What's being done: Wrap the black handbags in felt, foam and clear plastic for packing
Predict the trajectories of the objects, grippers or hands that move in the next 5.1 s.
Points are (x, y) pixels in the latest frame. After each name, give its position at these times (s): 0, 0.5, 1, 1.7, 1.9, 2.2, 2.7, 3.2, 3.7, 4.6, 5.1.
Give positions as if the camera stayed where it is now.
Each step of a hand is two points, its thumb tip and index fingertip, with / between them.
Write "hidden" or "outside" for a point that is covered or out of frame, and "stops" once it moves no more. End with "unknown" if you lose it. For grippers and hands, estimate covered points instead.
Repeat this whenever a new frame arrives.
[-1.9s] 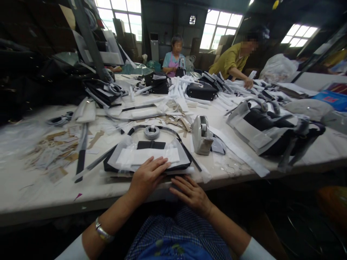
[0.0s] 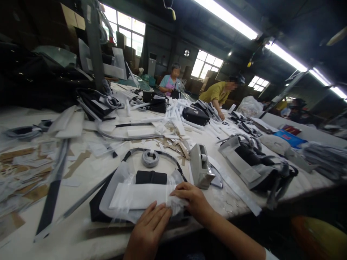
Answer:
black handbag wrapped in white felt: (140, 195) (140, 195) (140, 195) (140, 195) (140, 195) (140, 195) (140, 195) (140, 195) (148, 194) (156, 194) (159, 204)
clear plastic strip: (176, 202) (174, 195) (174, 192) (174, 192) (174, 193) (174, 192) (174, 193) (173, 192) (172, 193) hidden hidden
left hand: (163, 221)/(173, 212) (162, 221)/(175, 209) (164, 220)/(173, 211) (164, 219)/(173, 210) (160, 220)/(174, 211) (155, 223)/(174, 210) (153, 224)/(173, 210) (155, 229)/(176, 210) (114, 177)/(110, 174) (111, 224)/(100, 188) (120, 256)/(110, 227)
right hand: (176, 198)/(170, 195) (171, 191)/(175, 191) (170, 185)/(174, 176) (168, 179)/(171, 173) (168, 178)/(170, 175) (165, 175)/(169, 176) (171, 192)/(167, 183) (167, 178)/(166, 176) (183, 189)/(184, 193) (193, 185)/(195, 167) (191, 201)/(200, 182)

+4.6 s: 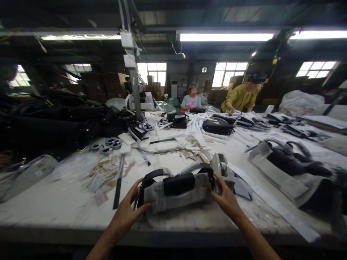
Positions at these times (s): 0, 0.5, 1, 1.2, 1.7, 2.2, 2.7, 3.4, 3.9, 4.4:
black handbag wrapped in white felt: (177, 190) (178, 196) (179, 193) (179, 195) (179, 197) (177, 190) (178, 190) (177, 190) (181, 190) (181, 190)
left hand: (149, 200)/(142, 179) (154, 220)/(148, 202) (155, 228)/(152, 209) (156, 229)/(152, 209) (154, 228)/(152, 207) (157, 224)/(153, 206) (156, 225)/(151, 203) (158, 226)/(154, 207) (157, 232)/(156, 211) (156, 229)/(154, 207)
right hand: (209, 186)/(211, 172) (205, 197)/(212, 182) (168, 224)/(156, 219) (166, 222)/(156, 216) (168, 220)/(162, 215) (168, 207)/(165, 211) (173, 204)/(167, 202) (169, 209)/(163, 210) (174, 213)/(173, 216) (170, 211)/(167, 213)

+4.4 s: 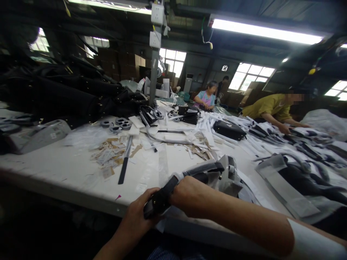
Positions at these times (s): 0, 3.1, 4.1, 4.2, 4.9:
black handbag wrapped in white felt: (190, 182) (177, 187) (171, 182) stops
coiled plastic-wrapped shoulder strap: hidden (210, 141) (209, 139) (208, 138) (189, 132)
left hand: (162, 213)/(162, 192) (214, 179)/(206, 174) (197, 168)/(195, 161) (191, 162)/(187, 153) (179, 141)/(172, 133)
right hand: (178, 199)/(175, 200) (224, 125)/(215, 135) (227, 137)/(219, 138) (228, 139)/(221, 138) (201, 140)/(183, 138)

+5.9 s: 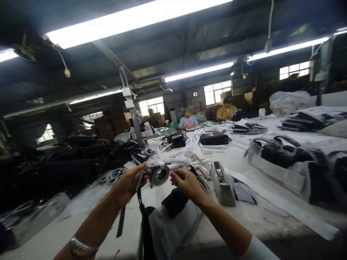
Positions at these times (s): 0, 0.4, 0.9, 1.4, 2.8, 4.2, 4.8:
coiled plastic-wrapped shoulder strap: (159, 174) (161, 178) (162, 188) (158, 200) hidden hidden hidden
brown hang tag with string: hidden hidden hidden hidden (104, 214) (157, 211) (187, 203)
left hand: (146, 165)/(149, 168) (148, 168)/(151, 169) (141, 179)/(145, 181) (145, 189)/(152, 191) (105, 212)/(105, 212) (153, 157)/(155, 163) (193, 172)/(187, 166)
right hand: (170, 172)/(170, 176) (171, 180)/(168, 175) (176, 189)/(175, 179) (173, 207)/(167, 196) (169, 219)/(160, 209) (160, 173)/(160, 173) (191, 163)/(188, 161)

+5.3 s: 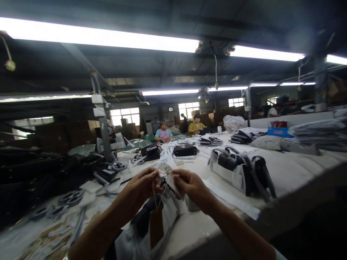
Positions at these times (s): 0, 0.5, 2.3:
left hand: (159, 174)/(159, 175) (146, 179)/(145, 182) (114, 204)/(116, 200)
right hand: (172, 177)/(167, 175) (168, 204)/(157, 194) (176, 247)/(176, 259)

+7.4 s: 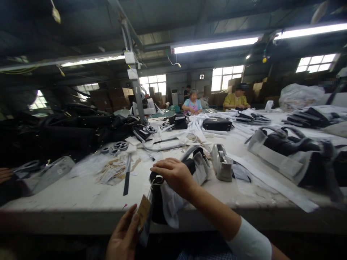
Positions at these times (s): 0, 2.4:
black handbag wrapped in white felt: (179, 184) outside
left hand: (139, 213)/(135, 204) (278, 191)/(267, 179)
right hand: (160, 172)/(149, 171) outside

